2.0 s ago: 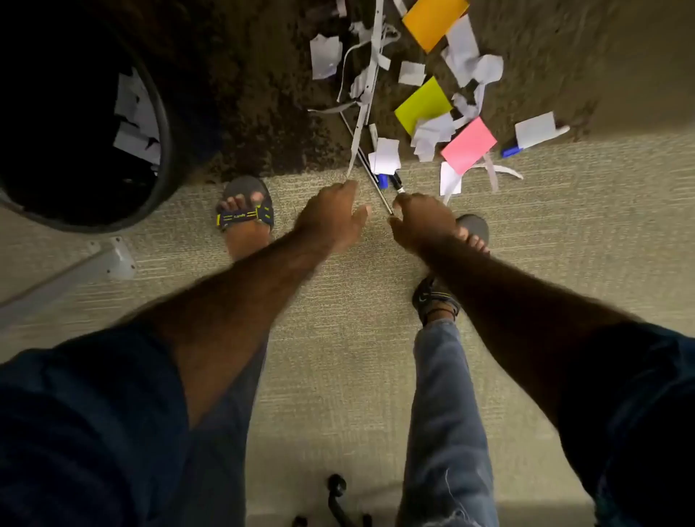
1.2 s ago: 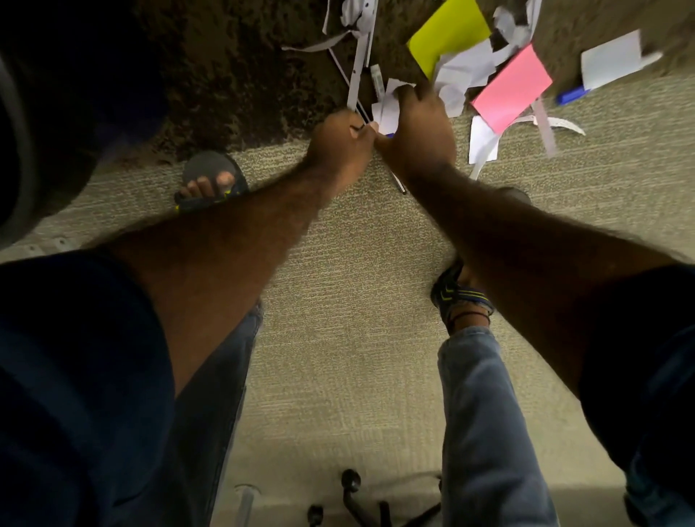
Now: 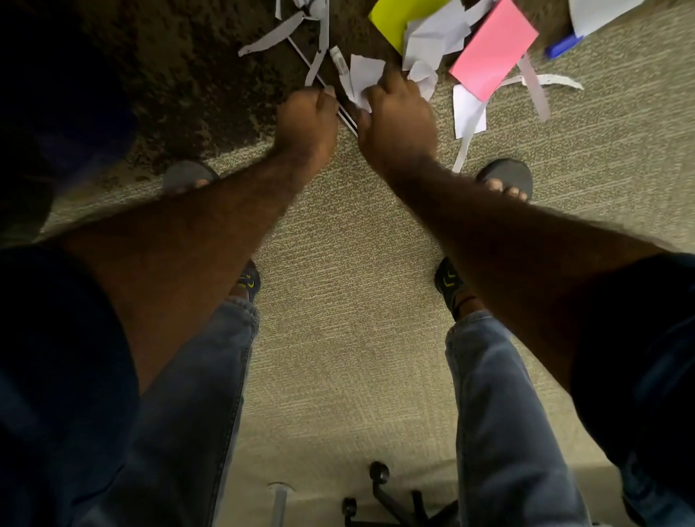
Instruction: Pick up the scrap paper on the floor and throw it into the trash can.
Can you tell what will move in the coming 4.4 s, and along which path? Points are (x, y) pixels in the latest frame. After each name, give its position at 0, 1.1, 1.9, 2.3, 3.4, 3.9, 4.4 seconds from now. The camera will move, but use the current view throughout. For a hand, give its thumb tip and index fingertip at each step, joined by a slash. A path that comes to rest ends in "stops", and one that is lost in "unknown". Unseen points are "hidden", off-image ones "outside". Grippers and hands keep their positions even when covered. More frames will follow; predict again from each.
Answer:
white square paper scraps: (366, 79) (338, 130) (336, 128) (325, 111) outside hidden hidden
creased white paper scraps: (434, 41) (434, 41) (431, 38) (422, 41) outside outside hidden
left hand: (328, 89)/(331, 119) (330, 125)/(333, 120) (330, 126)/(333, 119) (319, 109)/(321, 102) outside outside outside
right hand: (364, 106)/(374, 95) (410, 110)/(415, 67) (446, 73)/(438, 39) (425, 33)/(442, 14) outside outside (141, 1)/outside

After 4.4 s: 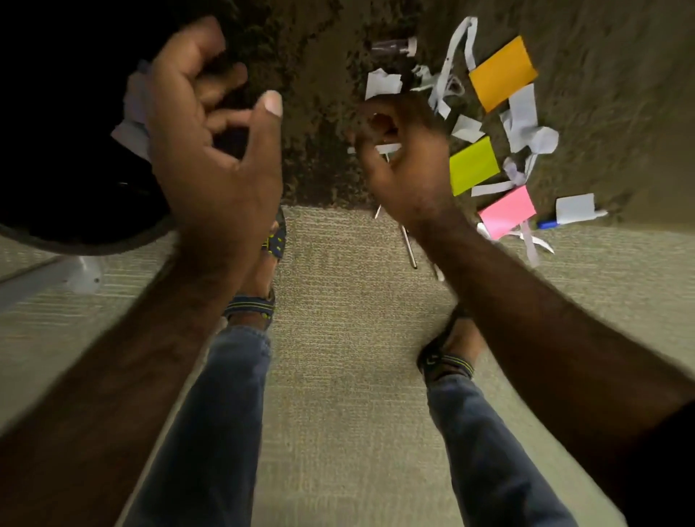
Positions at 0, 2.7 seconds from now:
torn white paper piece: (382, 85) (357, 135)
long white paper strips: (446, 67) (449, 129)
left hand: (257, 86)/(209, 59) (352, 159)/(348, 152)
right hand: (365, 133)/(373, 114) (490, 108)/(468, 99)

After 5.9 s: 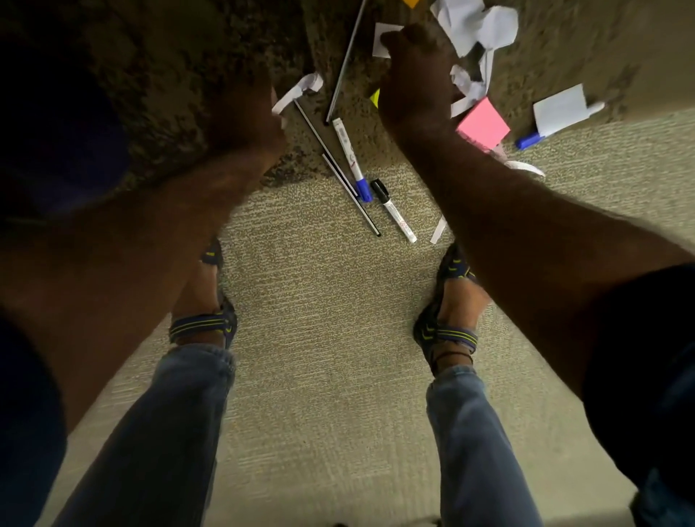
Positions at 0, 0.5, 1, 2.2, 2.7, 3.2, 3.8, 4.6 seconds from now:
small white paper square: (386, 40) (363, 40) outside hidden hidden hidden hidden hidden
curled white paper strip: (301, 89) (304, 109) outside hidden hidden hidden hidden hidden
white paper scrap with strip: (450, 184) (450, 184) (450, 184) (450, 184) (450, 184) (450, 184) (459, 184) (434, 202)
pink sticky note pad: (483, 125) (483, 125) (483, 125) (483, 125) (483, 125) (483, 125) (483, 125) (469, 133)
left hand: (277, 109)/(267, 100) (275, 126)/(267, 128) (52, 86)/(44, 107) (41, 194)/outside (416, 220)/(403, 211) (468, 201)/(428, 186) (471, 187)/(442, 186) (436, 207)/(424, 212)
right hand: (395, 65)/(387, 32) (377, 60)/(364, 53) (186, 37)/(163, 5) (116, 174)/(102, 148) (485, 175)/(488, 158) (515, 178)/(526, 148) (504, 182)/(526, 158) (523, 170)/(518, 165)

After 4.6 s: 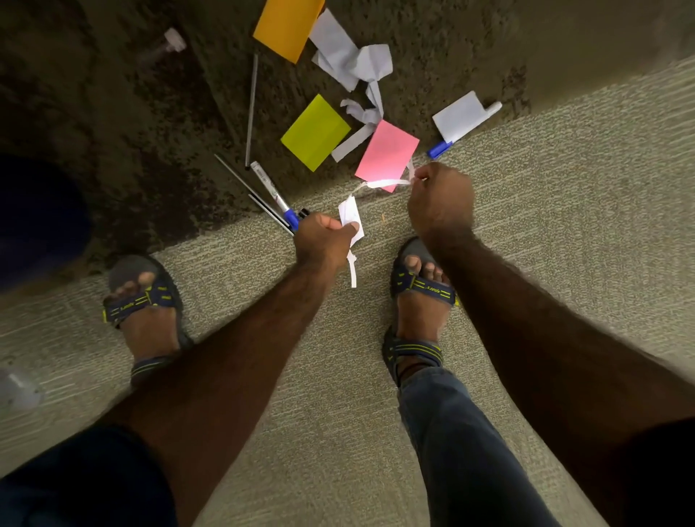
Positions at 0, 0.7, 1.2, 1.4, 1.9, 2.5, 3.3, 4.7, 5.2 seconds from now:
white paper scrap with strip: (351, 219) (197, 222) outside outside outside hidden hidden hidden hidden
thin white paper strip: (412, 174) (293, 132) outside outside outside hidden hidden hidden hidden
pink sticky note pad: (387, 154) (345, 146) (333, 129) stops
white rectangular paper slip: hidden hidden (389, 175) (389, 175) (389, 175) (389, 175) (389, 175) (370, 181) (313, 147)
left hand: (356, 224)/(339, 229) (210, 225)/(181, 241) outside outside outside outside (138, 174)/(129, 165) (299, 166)/(299, 166) (284, 160)/(271, 135)
right hand: (422, 175)/(421, 172) (287, 155)/(285, 140) outside outside outside outside (311, 195)/(310, 181) (385, 175)/(378, 160) (329, 133)/(322, 128)

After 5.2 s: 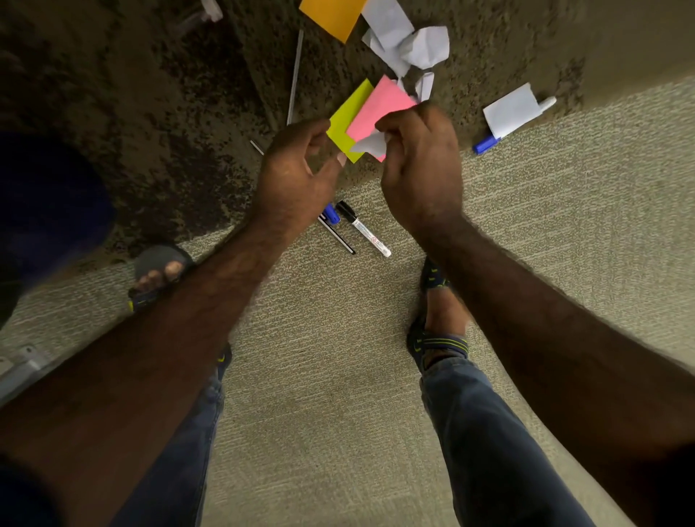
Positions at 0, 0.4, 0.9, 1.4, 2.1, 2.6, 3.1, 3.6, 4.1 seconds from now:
white rectangular paper slip: (370, 145) (320, 137) (297, 106) (297, 121) (231, 111) (9, 208) outside outside hidden
twisted white paper scrap: (425, 86) (425, 86) (423, 89) (422, 92) (342, 69) (93, 143) outside outside hidden
left hand: (339, 157)/(324, 129) (313, 148)/(306, 126) (286, 129)/(283, 128) (286, 142)/(280, 147) (232, 145)/(229, 143) unknown
right hand: (397, 135)/(386, 126) (346, 127)/(339, 119) (378, 88)/(372, 79) (423, 104)/(408, 93) (372, 86)/(352, 67) unknown

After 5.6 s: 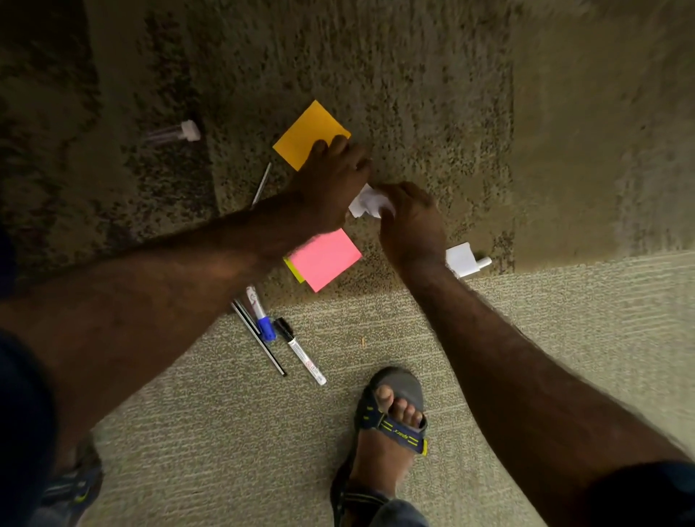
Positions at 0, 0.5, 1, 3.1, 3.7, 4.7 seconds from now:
flat white paper rectangle: (460, 260) (460, 260) (460, 260) (460, 260) (460, 260) (446, 261)
right hand: (396, 213)/(380, 186) (400, 214)/(390, 200) (402, 199)/(392, 186) outside (408, 311)/(406, 294) (461, 296)/(453, 272)

